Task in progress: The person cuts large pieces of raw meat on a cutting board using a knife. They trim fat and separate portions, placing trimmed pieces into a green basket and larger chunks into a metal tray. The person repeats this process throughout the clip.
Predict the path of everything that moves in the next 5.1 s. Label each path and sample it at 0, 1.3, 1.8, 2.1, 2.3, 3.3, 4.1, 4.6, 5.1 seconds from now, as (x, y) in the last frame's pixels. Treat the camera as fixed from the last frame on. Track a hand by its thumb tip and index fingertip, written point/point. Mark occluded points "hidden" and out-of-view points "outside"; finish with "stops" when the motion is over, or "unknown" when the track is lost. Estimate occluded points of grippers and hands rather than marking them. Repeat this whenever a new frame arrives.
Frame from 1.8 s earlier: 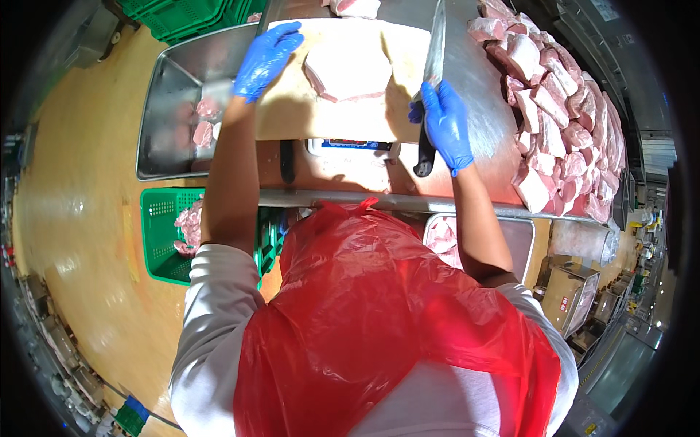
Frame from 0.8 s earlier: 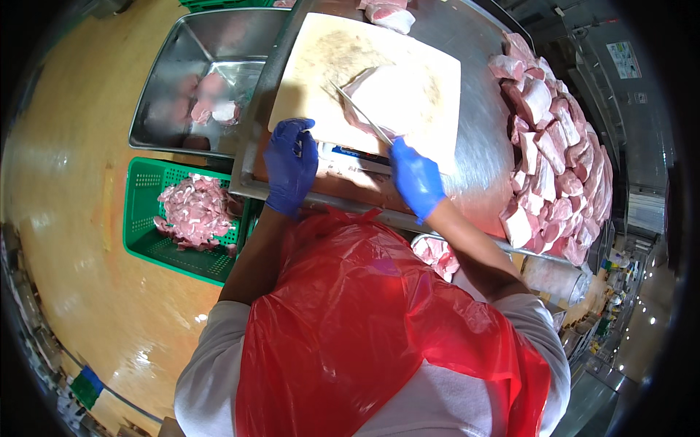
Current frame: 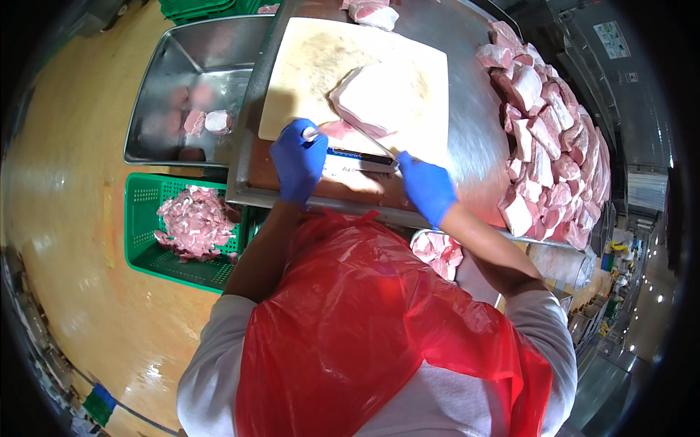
long knife with black handle: (383, 147) (415, 88) (472, 178) (470, 259) (463, 288) (490, 272) (467, 181) (338, 83) (394, 158)
short fat-capped pork chunk: (372, 99) (369, 88) (234, 96) stops
long fat-capped pork loin piece: (515, 213) (515, 213) (515, 213) (515, 213) (520, 216) (495, 150) (374, 79) stops
left hand: (315, 132)/(311, 130) (356, 81)/(358, 69) (196, 15)/(190, 8) (513, 187)/(534, 173) (496, 224)/(521, 208) (482, 128)/(476, 127) (285, 104)/(284, 79) (328, 102)/(324, 96) (309, 109)/(308, 102)
right hand: (406, 172)/(405, 161) (406, 89)/(395, 89) (467, 185)/(451, 183) (465, 260)/(457, 254) (458, 287)/(453, 281) (487, 271)/(480, 267) (458, 189)/(451, 193) (343, 115)/(351, 108) (407, 193)/(415, 185)

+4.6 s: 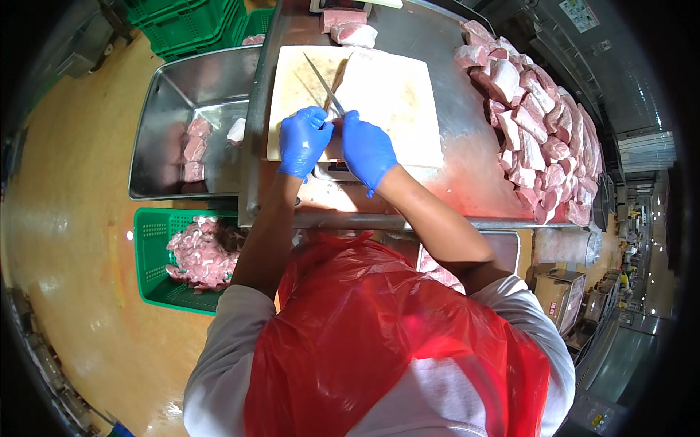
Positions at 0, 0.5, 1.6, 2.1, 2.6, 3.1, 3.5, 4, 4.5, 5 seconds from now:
long knife with black handle: (335, 103) (395, 165) (436, 115) (374, 126) (424, 167) (355, 112) (378, 154) (325, 102) (417, 158) (436, 119)
lean pink meat slice: hidden hidden hidden hidden hidden (340, 125) (331, 129) (324, 137) (201, 229) hidden
left hand: (327, 121)/(322, 116) (311, 130)/(309, 123) (388, 121)/(370, 84) (355, 163)/(355, 148) (324, 148)/(320, 136) (335, 127)/(322, 122) (324, 128)/(309, 126) (318, 143)/(311, 137) (186, 222)/(178, 212) (375, 115)/(367, 62)
right hand: (344, 131)/(349, 125) (411, 194)/(418, 186) (430, 132)/(430, 135) (390, 151)/(393, 145) (450, 184)/(448, 175) (371, 142)/(377, 135) (397, 177)/(401, 167) (348, 130)/(350, 120) (427, 185)/(433, 181) (432, 144)/(438, 141)

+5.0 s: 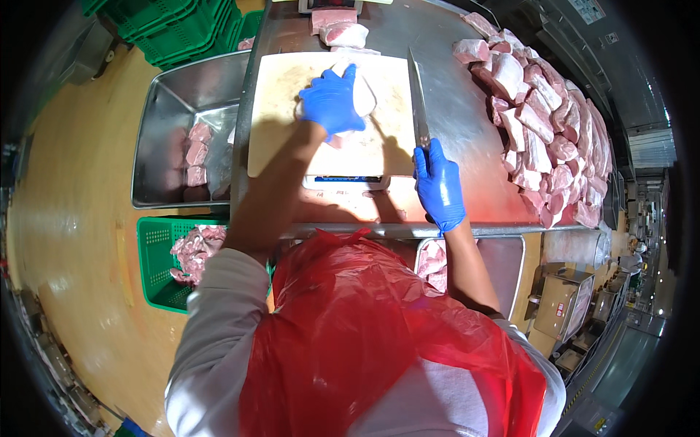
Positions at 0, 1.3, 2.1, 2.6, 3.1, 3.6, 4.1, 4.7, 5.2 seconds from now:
long knife with black handle: (421, 126) (401, 105) (313, 133) (390, 95) (365, 130) (297, 127) (330, 131) (389, 143) (467, 141)
long fat-capped pork loin piece: (341, 98) (342, 117) (323, 108) (333, 109) (309, 113) stops
narrow fatty meat strip: hidden hidden hidden hidden hidden (286, 148) (294, 147) (283, 158) (186, 257)
left hand: (359, 123)/(348, 67) (343, 151)/(345, 144) (321, 174)/(321, 163) (363, 159)/(362, 148) (291, 143)/(286, 136) (297, 139)/(292, 139) (297, 147)/(286, 142) (248, 189)/(238, 179) (210, 242)/(202, 228)
right hand: (417, 153)/(424, 150) (400, 128)/(401, 134) (335, 146)/(336, 136) (399, 118)/(402, 115) (380, 153)/(388, 148) (319, 142)/(327, 136) (360, 150)/(360, 140) (408, 158)/(411, 153) (460, 160)/(458, 162)

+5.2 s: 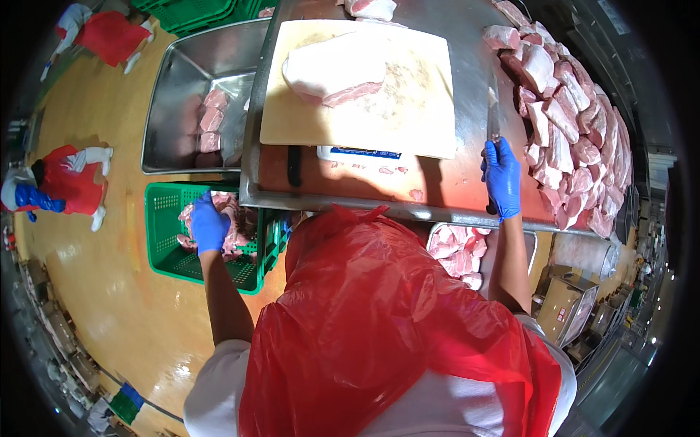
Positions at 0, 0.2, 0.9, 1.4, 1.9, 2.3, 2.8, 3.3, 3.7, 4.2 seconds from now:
long knife with black handle: (493, 126) (463, 98) (320, 89) (388, 121) (314, 97) (367, 130) (320, 99) (414, 138) (436, 78) (462, 113)
pale fatty meat offcut: hidden hidden hidden (309, 99) (302, 105) (301, 90) (312, 134) (197, 210) hidden hidden
left hand: (218, 209)/(211, 194) (270, 88)/(260, 64) (310, 105)/(288, 99) (321, 101)/(296, 76) (303, 107)/(294, 97) (311, 102)/(307, 88) (325, 134)/(314, 128) (203, 207)/(195, 196) (300, 112)/(302, 102) (317, 96)/(288, 75)
right hand: (484, 143)/(483, 145) (459, 114)/(455, 119) (338, 115)/(343, 107) (405, 159)/(411, 148) (333, 132)/(338, 119) (388, 171)/(394, 161) (342, 132)/(347, 122) (425, 175)/(432, 171) (430, 110)/(437, 110) (453, 135)/(455, 137)

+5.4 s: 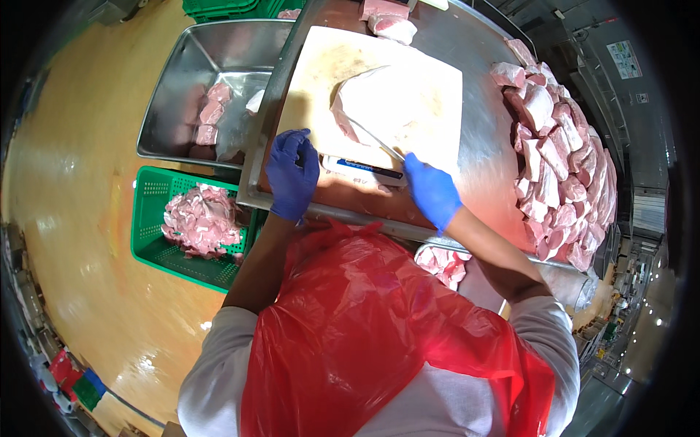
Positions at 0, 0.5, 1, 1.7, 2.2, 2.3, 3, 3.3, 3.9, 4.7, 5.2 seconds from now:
long knife with black handle: (388, 149) (375, 127) (399, 161) (386, 164) (460, 114) (467, 123) (369, 111) (396, 144) (360, 105) (463, 125) (431, 101)
long fat-capped pork loin piece: (374, 105) (374, 105) (374, 105) (374, 105) (381, 95) (379, 96) (380, 91) stops
broad pink meat slice: hidden (347, 126) (338, 133) (266, 168) hidden hidden hidden hidden hidden hidden hidden
left hand: (308, 144)/(308, 134) (351, 127)/(336, 114) (333, 136)/(313, 127) (253, 174)/(249, 160) (386, 120)/(379, 65) (380, 116)/(387, 69) (355, 122)/(354, 114) (319, 129)/(316, 123) (359, 132)/(359, 127) (237, 119)/(235, 101) (360, 74)/(356, 64)
right hand: (407, 172)/(410, 164) (396, 166)/(398, 152) (429, 191)/(430, 180) (404, 196)/(411, 185) (448, 143)/(452, 142) (455, 150)/(459, 150) (389, 144)/(392, 135) (416, 168)/(419, 161) (384, 136)/(387, 128) (454, 146)/(450, 149) (424, 105)/(415, 108)

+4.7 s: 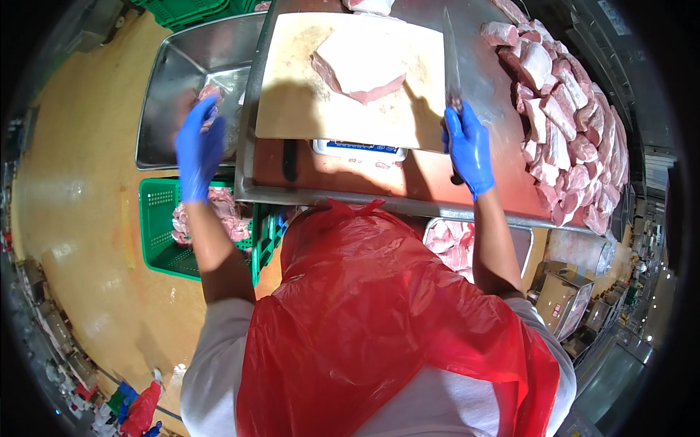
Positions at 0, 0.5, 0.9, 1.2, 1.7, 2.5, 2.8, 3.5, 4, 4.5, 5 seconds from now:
long knife with black handle: (454, 90) (416, 68) (381, 66) (353, 89) (419, 93) (451, 123) (427, 82) (352, 81) (413, 108) (374, 112) (465, 95)
small fat trimming: hidden hidden hidden hidden (367, 112) (186, 207) hidden hidden hidden hidden hidden
left hand: (218, 118)/(214, 100) (338, 52)/(333, 43) (335, 115)/(327, 91) (325, 134)/(327, 121) (370, 113)/(365, 100) (197, 207)/(189, 203) (282, 95)/(285, 77) (332, 117)/(336, 102) (330, 106)/(319, 93) (326, 101)/(317, 105) (199, 125)/(193, 110)
right hand: (446, 113)/(444, 116) (409, 74)/(400, 78) (387, 86)/(392, 86) (376, 110)/(380, 103) (429, 119)/(435, 118) (469, 144)/(471, 139) (421, 94)/(415, 102) (370, 104)/(377, 98) (436, 140)/(438, 130) (398, 135)/(400, 125) (457, 114)/(454, 123)

